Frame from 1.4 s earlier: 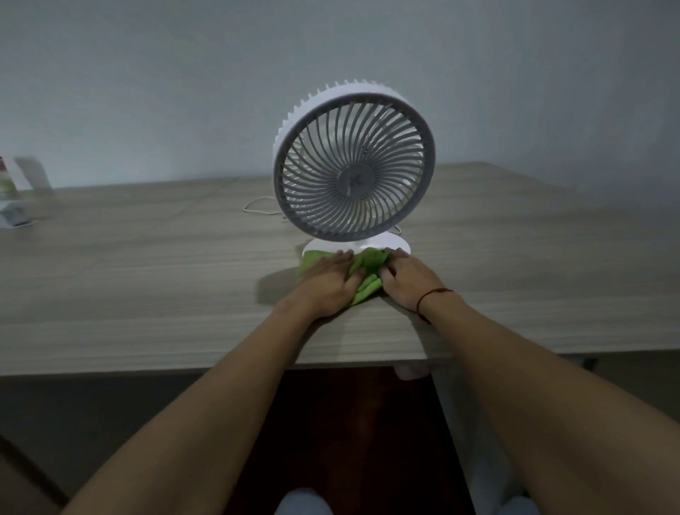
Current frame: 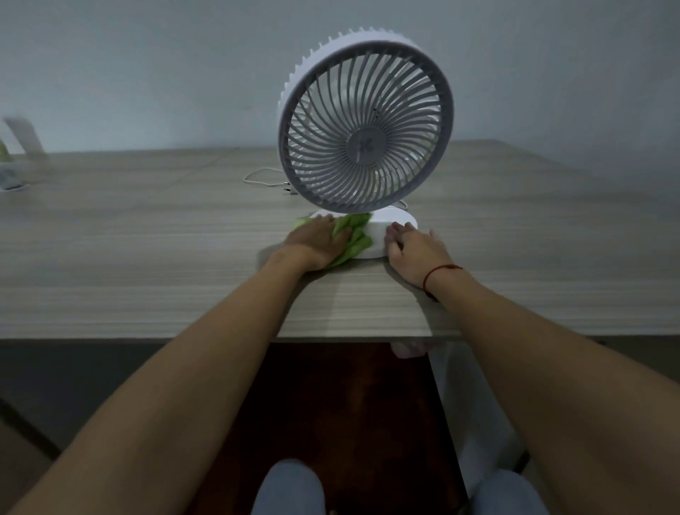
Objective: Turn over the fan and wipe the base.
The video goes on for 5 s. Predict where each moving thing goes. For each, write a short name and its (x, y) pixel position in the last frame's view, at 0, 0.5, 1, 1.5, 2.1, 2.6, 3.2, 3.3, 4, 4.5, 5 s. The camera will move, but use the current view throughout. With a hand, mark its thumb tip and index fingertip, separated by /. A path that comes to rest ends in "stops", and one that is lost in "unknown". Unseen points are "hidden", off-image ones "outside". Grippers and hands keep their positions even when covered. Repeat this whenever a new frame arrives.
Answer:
green cleaning cloth: (348, 236) (364, 246) (376, 242) (357, 232) (351, 230) (389, 243) (372, 249) (376, 251) (233, 259) (181, 281) (193, 257)
white desk fan: (365, 143) (365, 143) (363, 143) (381, 142) (343, 146) (347, 145) stops
left hand: (349, 229)/(339, 217) (367, 246)/(364, 225) (379, 234)/(372, 222) (354, 223)/(348, 224) (345, 219)/(336, 217) (398, 239)/(396, 227) (354, 236)/(325, 237) (353, 235)/(330, 236) (205, 236)/(192, 230) (160, 246)/(157, 240) (175, 246)/(173, 239)
right hand: (389, 237)/(386, 231) (390, 239)/(389, 223) (395, 238)/(393, 236) (408, 233)/(409, 230) (397, 242)/(392, 232) (415, 247)/(405, 245) (373, 235)/(389, 230) (378, 232)/(392, 230) (242, 249)/(255, 244) (196, 248)/(206, 232) (185, 247)/(204, 241)

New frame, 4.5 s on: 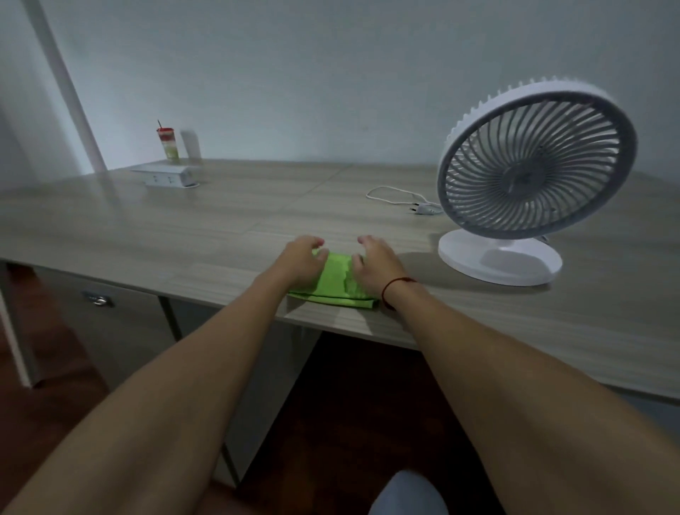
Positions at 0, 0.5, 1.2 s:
green cleaning cloth: (335, 280) (336, 260) (348, 255)
left hand: (325, 249)/(318, 243) (326, 250)/(320, 242) (333, 237)/(323, 227)
right hand: (355, 255)/(360, 242) (335, 252)/(345, 248) (362, 243)/(371, 243)

